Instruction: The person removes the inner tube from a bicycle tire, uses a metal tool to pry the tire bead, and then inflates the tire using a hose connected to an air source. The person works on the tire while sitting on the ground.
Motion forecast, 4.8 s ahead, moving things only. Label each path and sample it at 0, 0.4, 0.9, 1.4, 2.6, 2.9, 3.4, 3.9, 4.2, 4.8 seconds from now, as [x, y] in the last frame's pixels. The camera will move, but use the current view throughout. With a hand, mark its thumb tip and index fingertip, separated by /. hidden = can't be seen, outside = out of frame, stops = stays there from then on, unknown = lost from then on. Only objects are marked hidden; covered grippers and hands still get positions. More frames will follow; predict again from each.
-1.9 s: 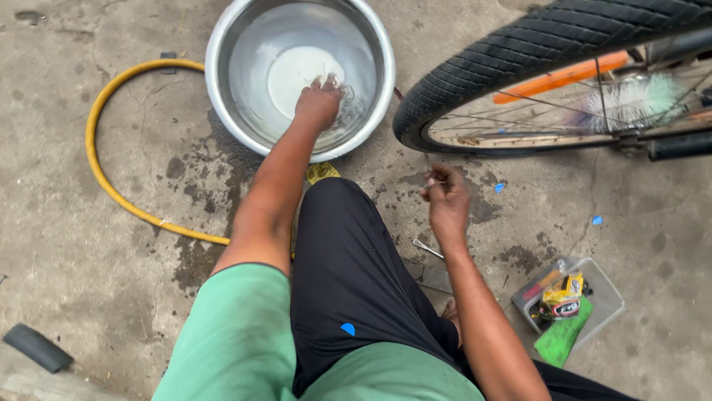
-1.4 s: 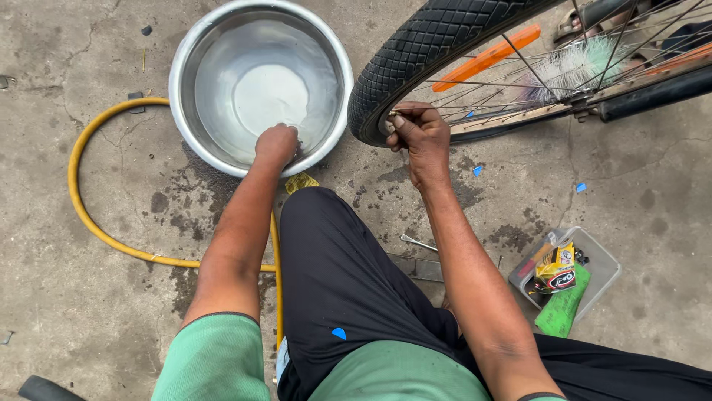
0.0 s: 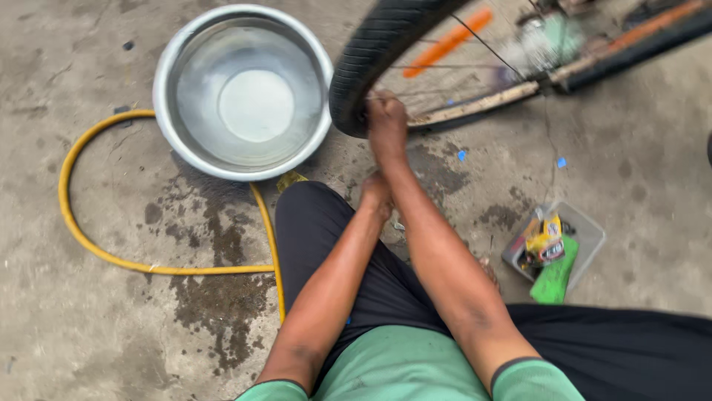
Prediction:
yellow air hose with brass nozzle: [80, 236] [80, 236] [80, 236] [80, 236] [80, 236] [80, 236] [80, 236] [80, 236] [80, 236] [126, 293]
left hand: [391, 172]/[393, 175] [505, 218]/[504, 217] [451, 193]/[448, 189] [358, 111]/[346, 96] [359, 105]/[346, 94] [359, 106]/[346, 96] [364, 109]/[349, 94] [264, 216]/[265, 198] [292, 268]/[290, 244] [261, 287]/[245, 261]
right hand: [370, 95]/[363, 106] [347, 69]/[341, 70] [361, 83]/[351, 80] [385, 100]/[381, 104] [386, 80]/[381, 99] [381, 83]/[378, 95] [390, 88]/[385, 90] [386, 100]/[384, 93] [379, 98]/[373, 100] [399, 114]/[390, 118]

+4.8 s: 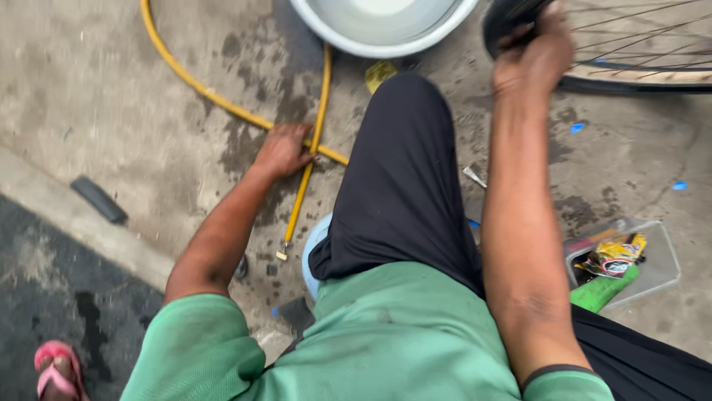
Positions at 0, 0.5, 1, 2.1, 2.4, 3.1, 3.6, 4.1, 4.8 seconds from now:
yellow air hose with brass nozzle: [206, 92] [187, 87] [146, 35] [225, 226] [214, 140] [195, 163] [181, 186] [206, 172] [218, 158]
left hand: [313, 161]/[306, 129] [253, 107]/[237, 73] outside [464, 184]/[467, 173] [476, 176]/[474, 167] outside outside outside outside
right hand: [552, 17]/[539, 18] [568, 53]/[561, 50] [395, 167]/[425, 97] [657, 80]/[651, 42] [610, 30]/[594, 34] [543, 42]/[536, 45] [542, 60]/[531, 71] [576, 40]/[548, 52] [566, 39]/[538, 46]

